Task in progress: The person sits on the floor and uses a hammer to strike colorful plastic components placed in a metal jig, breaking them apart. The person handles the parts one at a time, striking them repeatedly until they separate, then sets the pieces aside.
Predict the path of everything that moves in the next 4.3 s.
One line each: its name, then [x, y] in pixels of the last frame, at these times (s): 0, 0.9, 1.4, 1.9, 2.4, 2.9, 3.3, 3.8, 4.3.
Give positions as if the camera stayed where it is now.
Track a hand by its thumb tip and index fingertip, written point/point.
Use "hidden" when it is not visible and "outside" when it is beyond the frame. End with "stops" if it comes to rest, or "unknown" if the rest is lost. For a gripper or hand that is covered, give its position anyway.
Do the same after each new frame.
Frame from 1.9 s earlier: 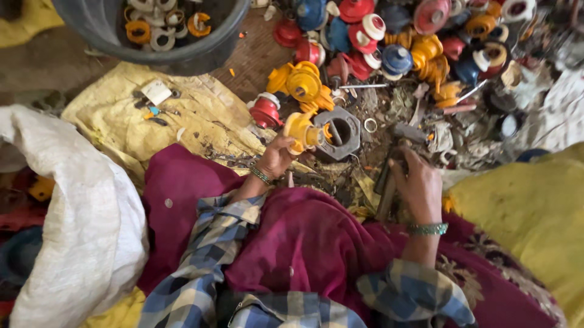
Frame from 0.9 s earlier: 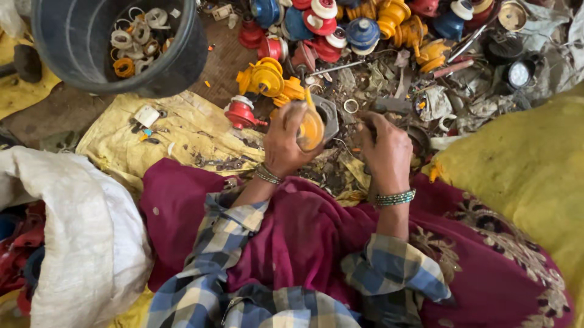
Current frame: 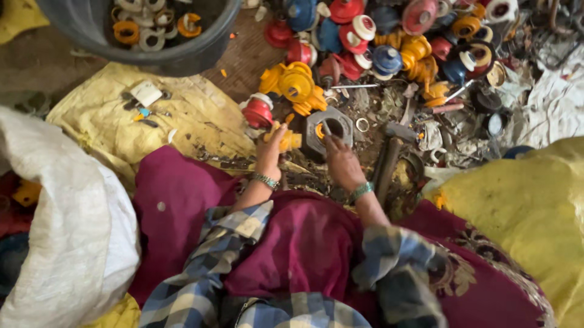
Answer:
yellow gas regulator: [284, 138] [263, 121] [262, 119] [265, 118] [267, 118] [266, 119] [265, 118] [269, 119] [263, 118]
broken yellow plastic ring pieces: [319, 131] [338, 129] hidden hidden hidden [334, 136] [329, 134] [324, 132] [291, 68]
left hand: [284, 125]/[281, 130] [251, 113]/[259, 117] [251, 109]/[256, 113] [253, 110]/[256, 113] [254, 110]/[256, 114] [255, 110]/[257, 113] [251, 110]/[254, 114] [257, 110]/[260, 113] [252, 110]/[256, 109]
right hand: [325, 154]/[324, 136] [343, 119]/[338, 115] [302, 112]/[311, 112] [305, 130]/[307, 129] [303, 135]/[308, 134] [329, 117]/[327, 119] [304, 130]/[309, 132] [345, 109]/[333, 111] [347, 52]/[317, 49]

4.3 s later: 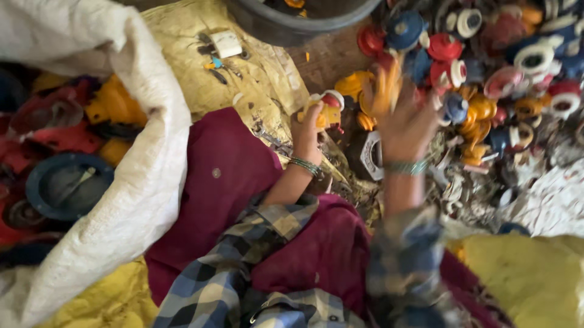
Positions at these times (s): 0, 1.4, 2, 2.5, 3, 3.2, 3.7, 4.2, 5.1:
yellow gas regulator: [321, 115] [348, 164] [346, 178] [350, 163] [347, 160] [346, 162] [349, 155] [348, 156] [343, 146]
hammer with wooden handle: [422, 194] [422, 194] [422, 194] [418, 194] [429, 196] [436, 201] [454, 222] stops
curved machete: hidden [481, 207] [481, 207] [481, 207] [481, 207] [481, 207] [490, 196] [513, 208] [437, 160]
left hand: [317, 103]/[316, 103] [351, 152]/[354, 146] [344, 167]/[345, 167] [349, 157]/[347, 155] [342, 151]/[342, 151] [340, 147]/[340, 150] [346, 142]/[345, 147] [350, 153]/[348, 148] [344, 143]/[344, 139]
right hand: [440, 91]/[406, 74] [356, 176]/[358, 166] [357, 186]/[362, 169] [402, 183]/[424, 194] [410, 189]/[418, 200] [415, 194]/[423, 209] [397, 181]/[423, 187] [418, 182]/[414, 184] [353, 187]/[356, 193]

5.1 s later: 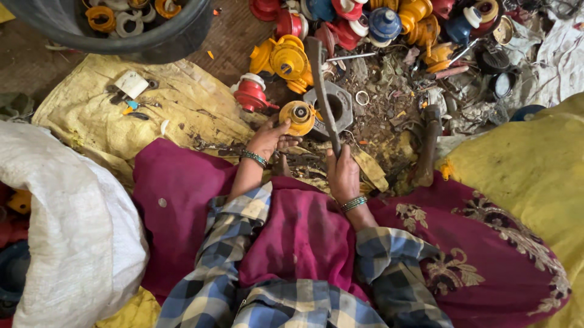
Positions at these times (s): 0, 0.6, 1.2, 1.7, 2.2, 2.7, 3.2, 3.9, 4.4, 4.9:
yellow gas regulator: [297, 118] [301, 117] [306, 117] [307, 118] [324, 106] [339, 95] [334, 98] [334, 95] [333, 89] [332, 84]
curved machete: [324, 102] [353, 102] [320, 115] [339, 109] [365, 112] [397, 92] [368, 112] [371, 129] [395, 122] [373, 122]
left hand: [294, 114]/[298, 109] [302, 118]/[299, 101] [307, 119]/[301, 99] [304, 121]/[300, 102] [322, 113]/[313, 86] [333, 101]/[336, 78] [327, 108]/[326, 87] [332, 100]/[326, 85] [332, 96]/[323, 76] [329, 89]/[320, 79]
right hand: [330, 150]/[337, 154] [345, 155]/[350, 154] [335, 156]/[342, 159] [349, 164]/[356, 167] [363, 149]/[362, 158] [372, 140]/[369, 144] [345, 147]/[343, 155] [352, 148]/[352, 152] [358, 151]/[354, 154] [343, 174]/[359, 151]

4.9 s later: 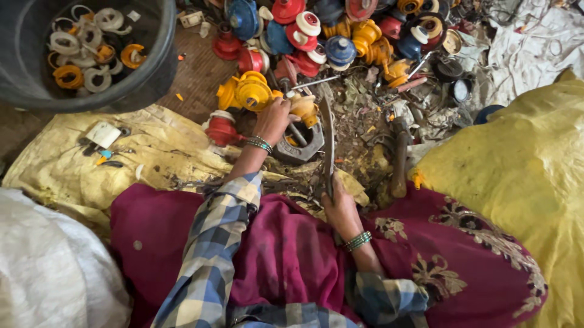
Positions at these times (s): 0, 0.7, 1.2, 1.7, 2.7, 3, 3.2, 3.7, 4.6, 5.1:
curved machete: [329, 150] [338, 156] [338, 160] [334, 159] [339, 153] [333, 160] [339, 140] [358, 132] [337, 133] [330, 145]
left hand: [300, 114]/[291, 105] [301, 117]/[294, 101] [298, 118]/[293, 104] [298, 116]/[292, 102] [295, 116]/[291, 102] [295, 114]/[289, 102] [296, 111]/[290, 100] [295, 110]/[286, 103] [293, 101]/[285, 95] [283, 105]/[287, 93]
right hand: [325, 194]/[337, 170] [332, 188]/[342, 164] [331, 186]/[340, 168] [329, 191]/[339, 170] [330, 192]/[344, 170] [330, 194]/[343, 171] [332, 193]/[346, 171] [337, 189]/[353, 169] [326, 188]/[342, 163] [316, 192]/[332, 170]

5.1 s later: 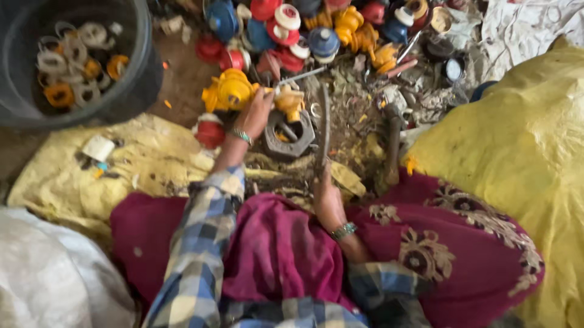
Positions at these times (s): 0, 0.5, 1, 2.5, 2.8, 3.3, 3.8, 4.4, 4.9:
yellow gas regulator: [289, 101] [287, 99] [287, 96] [287, 98] [288, 100] [282, 100] [274, 113] [265, 114] [265, 131]
curved machete: [325, 137] [311, 141] [312, 142] [320, 155] [352, 113] [336, 123] [322, 150] [319, 151] [311, 135]
left hand: [274, 102]/[276, 89] [273, 100]/[270, 103] [277, 98]/[272, 99] [274, 98]/[272, 100] [275, 98]/[273, 99] [270, 97]/[266, 102] [262, 117]/[259, 101] [258, 110]/[258, 97] [255, 114]/[253, 108]
right hand: [315, 185]/[329, 162] [310, 181]/[321, 160] [314, 176]/[326, 153] [317, 174]/[328, 159] [323, 177]/[341, 161] [316, 171]/[324, 163] [311, 176]/[311, 179] [309, 179]/[313, 175] [308, 173]/[313, 173]

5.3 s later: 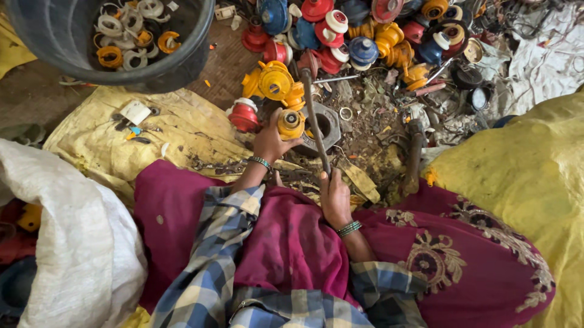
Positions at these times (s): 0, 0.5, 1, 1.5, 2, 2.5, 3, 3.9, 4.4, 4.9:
yellow gas regulator: [291, 124] [293, 128] [293, 130] [294, 129] [299, 121] [297, 125] [301, 139] [293, 146] [295, 150] [304, 150]
curved machete: [316, 126] [313, 135] [326, 148] [370, 107] [565, 155] [462, 156] [393, 157] [310, 135] [314, 140] [361, 128]
left hand: [305, 141]/[282, 101] [301, 145]/[288, 105] [303, 144]/[288, 103] [302, 145]/[290, 103] [310, 133]/[291, 95] [311, 129]/[298, 102] [308, 150]/[298, 119] [300, 162]/[277, 127] [298, 162]/[282, 129] [301, 163]/[289, 132]
right hand: [323, 173]/[329, 175] [321, 172]/[328, 175] [326, 165]/[331, 160] [344, 165]/[343, 163] [498, 183]/[476, 177] [560, 210]/[562, 206] [423, 213]/[435, 210] [325, 173]/[331, 172] [331, 174]/[332, 171] [360, 181]/[360, 176]

